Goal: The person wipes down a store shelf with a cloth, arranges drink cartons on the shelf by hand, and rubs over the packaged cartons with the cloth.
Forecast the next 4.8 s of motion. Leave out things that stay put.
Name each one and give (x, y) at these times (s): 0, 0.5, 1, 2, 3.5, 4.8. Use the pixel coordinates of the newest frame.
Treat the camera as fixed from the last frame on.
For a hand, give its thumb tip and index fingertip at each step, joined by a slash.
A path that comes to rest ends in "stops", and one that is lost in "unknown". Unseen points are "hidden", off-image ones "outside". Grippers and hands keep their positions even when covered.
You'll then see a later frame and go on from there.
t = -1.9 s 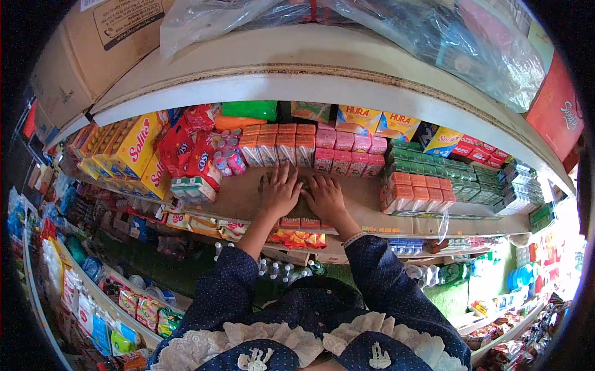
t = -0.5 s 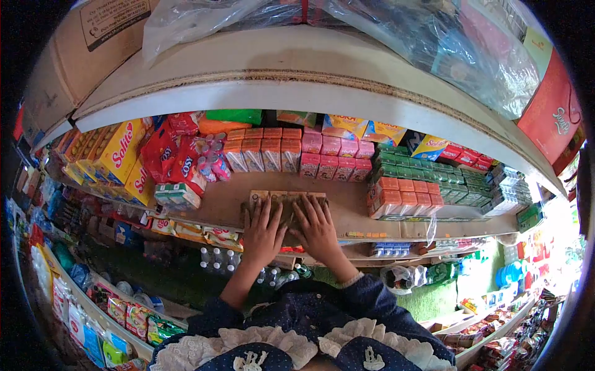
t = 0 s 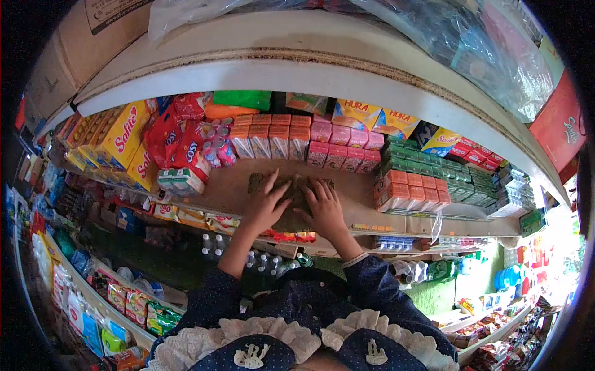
olive green cloth: (292, 197) (291, 201) (292, 205) (294, 204) (295, 186) (317, 193)
left hand: (286, 202)/(286, 183) (260, 226)/(259, 217) (256, 210)/(264, 189) (262, 207)/(244, 194) (295, 208)/(292, 185) (317, 201)/(310, 178)
right hand: (300, 208)/(306, 185) (328, 229)/(324, 216) (327, 197)/(327, 179) (326, 208)/(337, 203) (298, 205)/(297, 181) (319, 201)/(318, 177)

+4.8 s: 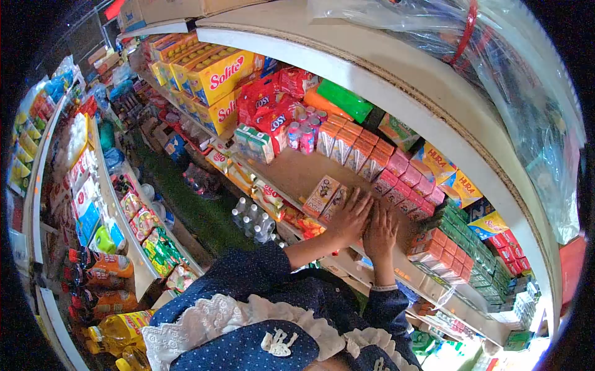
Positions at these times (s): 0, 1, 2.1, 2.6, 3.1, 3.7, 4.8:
olive green cloth: (368, 215) (352, 201) (357, 208) (357, 195) (340, 183) (351, 206) (345, 198)
left hand: (365, 222)/(369, 200) (345, 220)/(351, 198) (347, 225)/(352, 205) (355, 207)/(357, 186) (339, 196)/(340, 172) (345, 227)/(350, 199) (339, 252)/(346, 252)
right hand: (365, 223)/(376, 203) (351, 217)/(361, 196) (350, 223)/(363, 209) (354, 209)/(363, 190) (339, 197)/(349, 173) (344, 230)/(356, 205) (338, 205)/(361, 186)

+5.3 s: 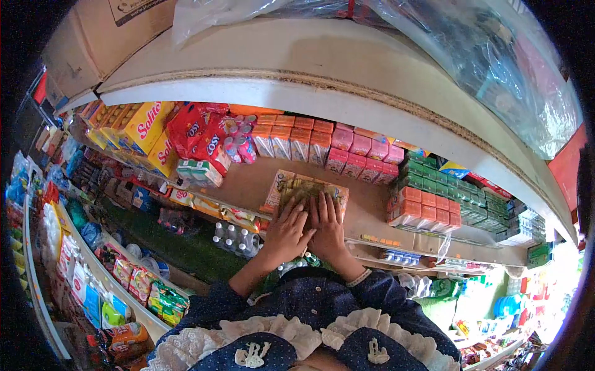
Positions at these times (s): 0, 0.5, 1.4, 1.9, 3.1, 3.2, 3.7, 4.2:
olive green cloth: (306, 195) (298, 178) (316, 190) (297, 187) (256, 217) (267, 221) (287, 196) (285, 212)
orange drink carton four-pack: (306, 193) (306, 193) (306, 193) (306, 193) (309, 201) (309, 202) (321, 196) (320, 200)
left hand: (311, 227)/(306, 206) (301, 189)/(297, 168) (323, 213)/(318, 188) (304, 204)/(298, 182) (252, 212)/(248, 203) (262, 216)/(255, 205) (285, 193)/(279, 176) (284, 209)/(277, 198)
right hand: (305, 222)/(313, 195) (297, 187)/(302, 164) (317, 209)/(326, 184) (297, 202)/(304, 175) (322, 235)/(324, 203) (322, 234)/(324, 206) (348, 195)/(355, 185) (348, 190)/(350, 184)

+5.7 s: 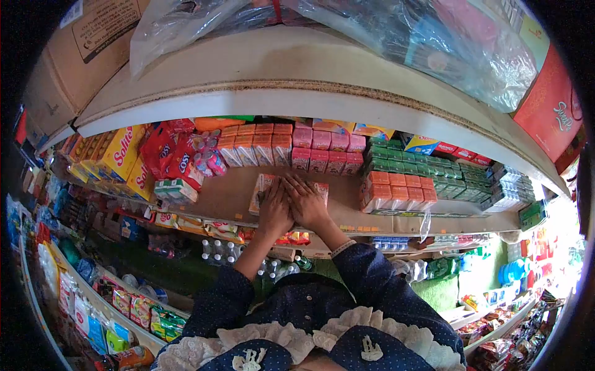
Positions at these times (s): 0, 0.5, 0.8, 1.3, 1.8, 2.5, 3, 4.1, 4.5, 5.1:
olive green cloth: (282, 195) (287, 200) (301, 195) (269, 182) (268, 198) (250, 230) (292, 190) (240, 189) (232, 223) (286, 212)
orange drink carton four-pack: (290, 196) (290, 196) (288, 201) (297, 200) (290, 199) (281, 209) (326, 168) stops
orange drink carton four-pack: (256, 150) (256, 150) (256, 150) (256, 150) (256, 150) (256, 150) (256, 150) (252, 159) (269, 201) (306, 215)
left hand: (294, 202)/(287, 179) (286, 207)/(282, 184) (304, 195)/(290, 173) (267, 190)/(259, 173) (270, 210)/(276, 203) (264, 215)/(249, 193) (302, 174)/(287, 157) (241, 169)/(232, 148) (244, 199)/(237, 176) (299, 192)/(289, 187)
right hand: (288, 197)/(285, 177) (291, 211)/(297, 184) (325, 201)/(327, 188) (328, 202)/(336, 188) (304, 216)/(316, 180) (311, 216)/(313, 189) (352, 176)/(352, 158) (354, 173)/(354, 158) (315, 209)/(325, 182) (333, 208)/(342, 206)

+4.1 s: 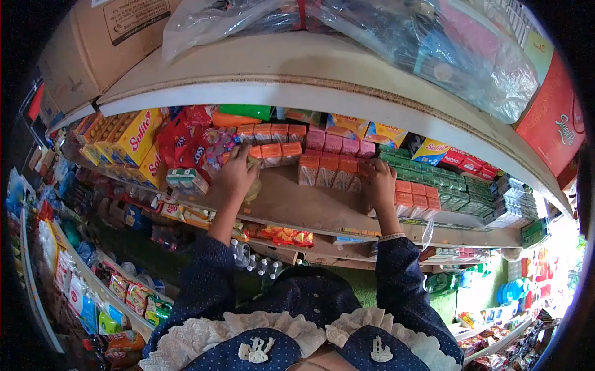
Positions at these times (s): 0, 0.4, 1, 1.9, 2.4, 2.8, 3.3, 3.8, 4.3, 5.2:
olive green cloth: (251, 184) (242, 213) (293, 210) (308, 241) (311, 215) (312, 208) (313, 208) (315, 208) (309, 219) (305, 223)
orange drink carton four-pack: (266, 155) (281, 193) (314, 213) (311, 191) stops
left hand: (254, 164)/(247, 144) (256, 192)/(251, 168) (308, 192)/(299, 187) (296, 243)/(290, 231) (302, 214)/(303, 196) (310, 208)/(311, 186) (312, 232)/(307, 207) (313, 230)/(309, 206) (309, 207)/(310, 191) (289, 214)/(287, 198)
right hand: (362, 177)/(363, 162) (323, 207)/(334, 181) (340, 209)/(348, 209) (325, 247)/(324, 235) (316, 218)/(319, 196) (311, 209)/(317, 185) (307, 233)/(314, 205) (308, 232)/(317, 205) (314, 213)/(323, 194) (341, 213)/(348, 203)

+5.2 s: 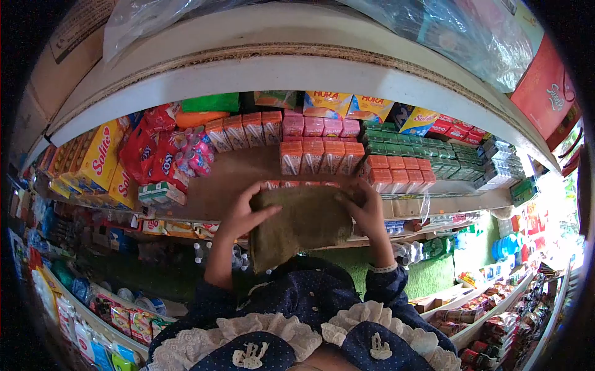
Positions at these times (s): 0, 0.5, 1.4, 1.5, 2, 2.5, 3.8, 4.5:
olive green cloth: (299, 221) (301, 203) (300, 208) (301, 205) (303, 208) (304, 190) stops
left hand: (280, 214)/(275, 196) (300, 216)/(291, 190) (301, 223)/(290, 195) (303, 216)/(290, 189) (298, 220)/(295, 198) (302, 200)/(297, 178) (299, 193)/(297, 172) (303, 197)/(300, 174)
right hand: (336, 202)/(342, 190) (304, 211)/(313, 182) (303, 220)/(313, 192) (304, 214)/(313, 185) (309, 217)/(313, 193) (307, 198)/(311, 175) (310, 195)/(317, 174) (308, 196)/(316, 174)

